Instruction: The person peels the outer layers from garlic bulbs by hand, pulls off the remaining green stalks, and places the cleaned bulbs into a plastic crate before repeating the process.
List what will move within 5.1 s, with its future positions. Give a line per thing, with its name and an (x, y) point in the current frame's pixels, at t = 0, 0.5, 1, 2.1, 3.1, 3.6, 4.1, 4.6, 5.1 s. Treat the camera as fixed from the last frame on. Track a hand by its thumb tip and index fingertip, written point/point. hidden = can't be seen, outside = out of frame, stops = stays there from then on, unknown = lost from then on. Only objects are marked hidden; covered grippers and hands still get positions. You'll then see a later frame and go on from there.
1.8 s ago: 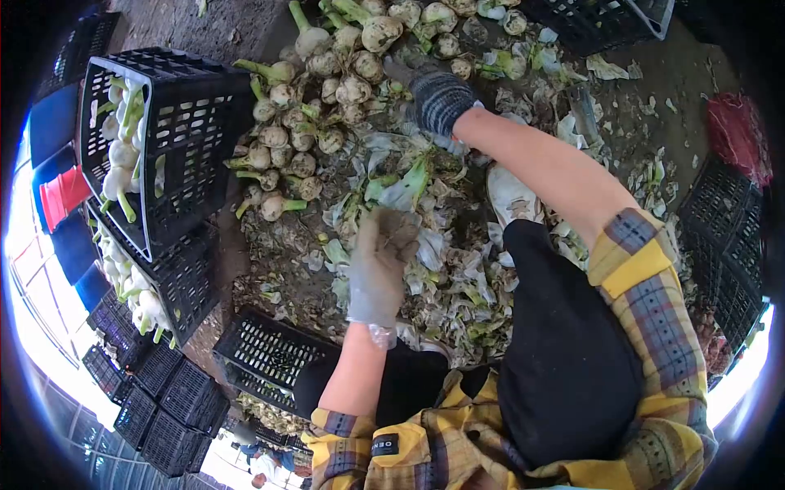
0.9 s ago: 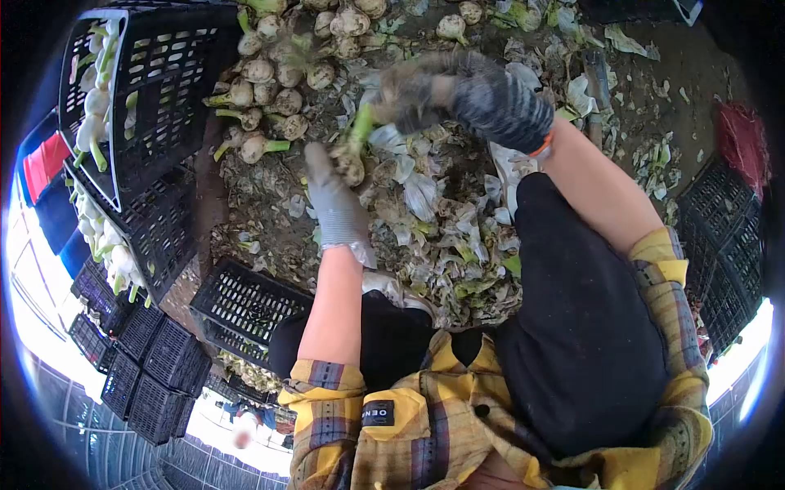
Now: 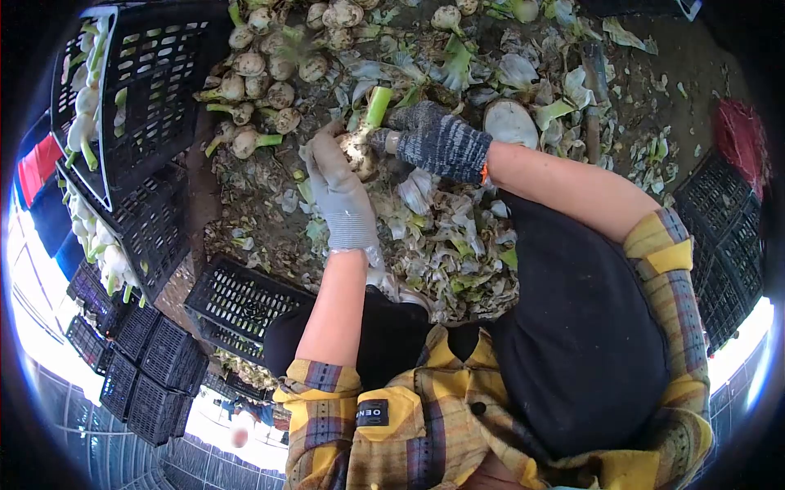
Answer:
garlic bulb with thick green stalk: (358, 149) (357, 142) (368, 145) (347, 160) (374, 158) (374, 162) (352, 158) stops
left hand: (330, 142)/(332, 128) (357, 135)/(345, 127) (348, 133)/(371, 129) (313, 139)/(342, 131) (355, 135)/(356, 128) (343, 136)/(355, 123) (326, 140)/(337, 132) (319, 137)/(336, 127) (327, 139)/(346, 132)
right hand: (377, 142)/(378, 133) (390, 128)/(396, 121) (394, 130)/(398, 130) (415, 117)/(403, 138) (392, 151)/(397, 144) (397, 135)/(389, 149) (416, 110)/(412, 106) (382, 142)/(379, 153) (379, 151)/(375, 150)

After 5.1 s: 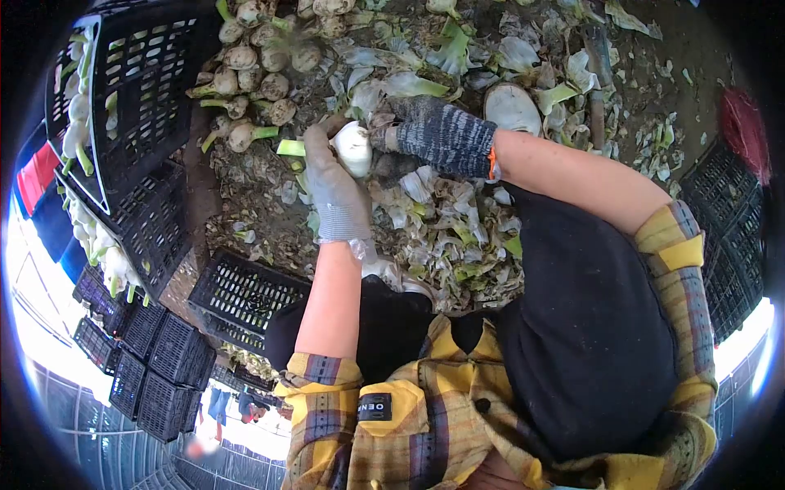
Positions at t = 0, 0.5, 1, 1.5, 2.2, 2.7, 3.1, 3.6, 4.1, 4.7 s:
garlic bulb with thick green stalk: (352, 148) (358, 147) (352, 152) (353, 159) (60, 172) hidden hidden hidden hidden hidden
small garlic bulb with green stalk: (442, 4) (442, 4) (442, 4) (442, 4) (442, 4) (442, 4) (374, 78) (338, 136) (357, 136) (366, 137)
left hand: (319, 130)/(340, 121) (336, 127)/(347, 120) (322, 133)/(343, 121) (324, 136)/(345, 126) (73, 216)/(86, 164) (398, 146)/(398, 124) (341, 102)/(343, 94) (310, 126)/(311, 113) (333, 128)/(333, 115) (339, 120)/(359, 112)
right hand: (374, 140)/(370, 139) (375, 132)/(363, 143) (380, 132)/(365, 138) (382, 152)/(377, 155) (411, 113)/(414, 111) (466, 31)/(475, 14) (416, 70)/(407, 48) (381, 113)/(381, 104) (366, 124)/(372, 117) (384, 121)/(383, 110)

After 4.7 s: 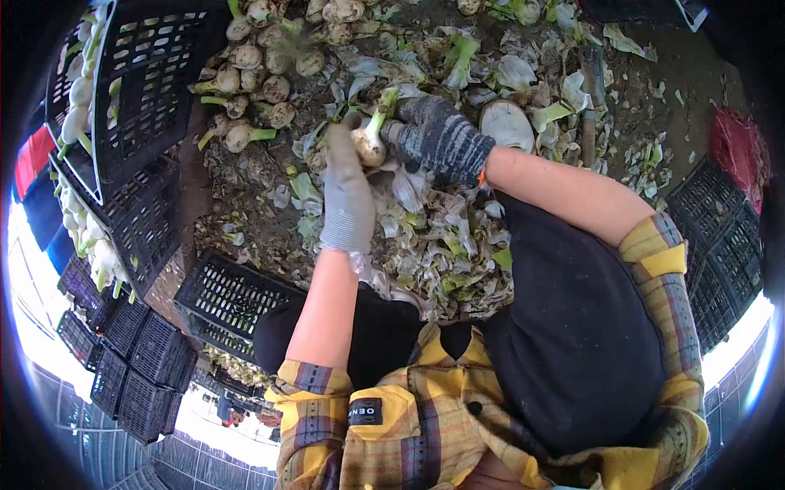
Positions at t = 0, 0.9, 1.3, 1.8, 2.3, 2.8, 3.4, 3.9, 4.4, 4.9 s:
small garlic bulb with green stalk: (367, 146) (358, 143) (348, 143) (364, 157) (375, 159) (371, 150) (363, 154) (373, 156) (366, 153) (358, 147)
left hand: (345, 127)/(362, 120) (344, 130)/(348, 129) (315, 139)/(334, 128) (339, 126)/(352, 128) (354, 133)/(353, 127) (352, 137)/(346, 125) (333, 133)/(348, 129) (347, 130)/(355, 129) (339, 130)/(349, 126) (333, 129)/(340, 123)
right hand: (387, 131)/(385, 120) (393, 131)/(388, 122) (406, 103)/(388, 107) (382, 131)/(373, 157) (395, 144)/(388, 153) (396, 143)/(394, 132) (378, 130)/(363, 145) (387, 159)/(365, 148) (397, 161)/(381, 146) (409, 121)/(406, 119)

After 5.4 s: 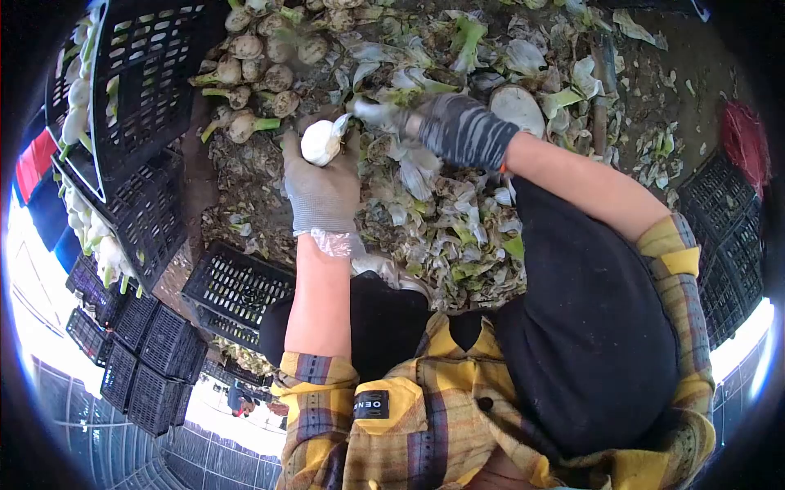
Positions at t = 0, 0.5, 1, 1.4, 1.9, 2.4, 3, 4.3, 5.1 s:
small garlic bulb with green stalk: (321, 142) (331, 143) (420, 127) hidden hidden hidden hidden hidden hidden
garlic bulb with short pale stalk: hidden hidden outside outside outside (441, 4) (362, 129) (364, 125) (374, 122)
left hand: (291, 131)/(312, 117) (295, 133)/(325, 112) (366, 108)/(382, 95) (349, 114)/(375, 100) (357, 113)/(377, 104) (368, 96)/(374, 91) (331, 114)/(336, 96) (359, 112)/(354, 98) (368, 109)/(383, 103)
right hand: (400, 124)/(408, 117) (393, 203)/(391, 192) (405, 95)/(387, 101) unknown

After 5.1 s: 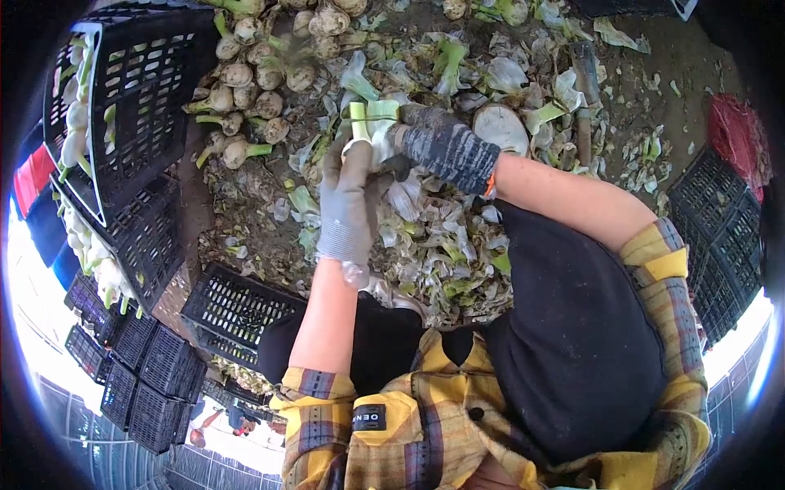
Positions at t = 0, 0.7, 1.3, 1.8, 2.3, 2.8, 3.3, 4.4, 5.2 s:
garlic bulb with short pale stalk: (359, 152) (369, 157) (354, 163) (369, 171) (338, 162) (346, 176) hidden hidden hidden
left hand: (352, 140)/(367, 133) (353, 144)/(371, 139) (331, 146)/(353, 132) (342, 147)/(354, 137) (313, 154)/(326, 135) (306, 159)/(333, 149) (314, 152)/(342, 124) (349, 146)/(358, 126) (345, 128)/(347, 118)
right hand: (390, 132)/(379, 132) (402, 137)/(383, 136) (415, 97)/(393, 116) (387, 153)/(385, 140) (412, 107)/(404, 115) (373, 165)/(357, 158) unknown

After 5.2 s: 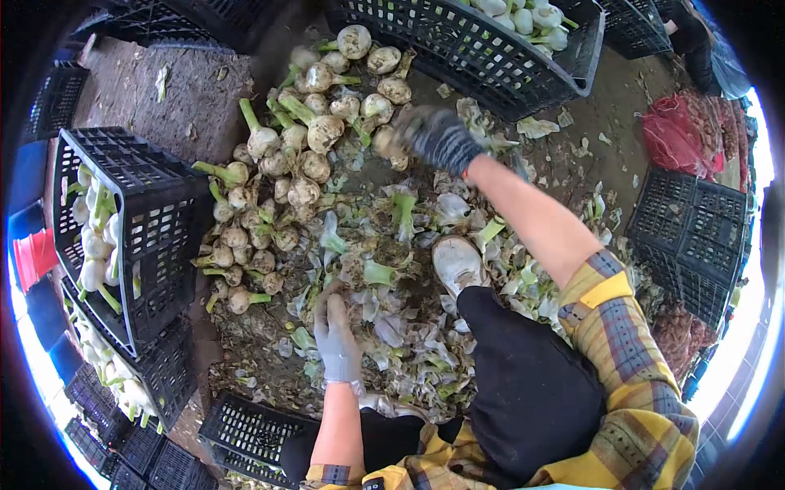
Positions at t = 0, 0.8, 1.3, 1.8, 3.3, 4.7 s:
muddy garlic bulb with thin stalk: (402, 132) (342, 321) (345, 318) (352, 311) stops
left hand: (333, 297)/(333, 284) (321, 320)/(319, 298) (321, 313)/(333, 298) (338, 307)/(337, 297) stops
right hand: (399, 135)/(399, 126) (348, 315)/(347, 307) (363, 313)/(359, 303) (367, 301)/(368, 291) (365, 304)/(359, 296) (366, 307)/(365, 301)

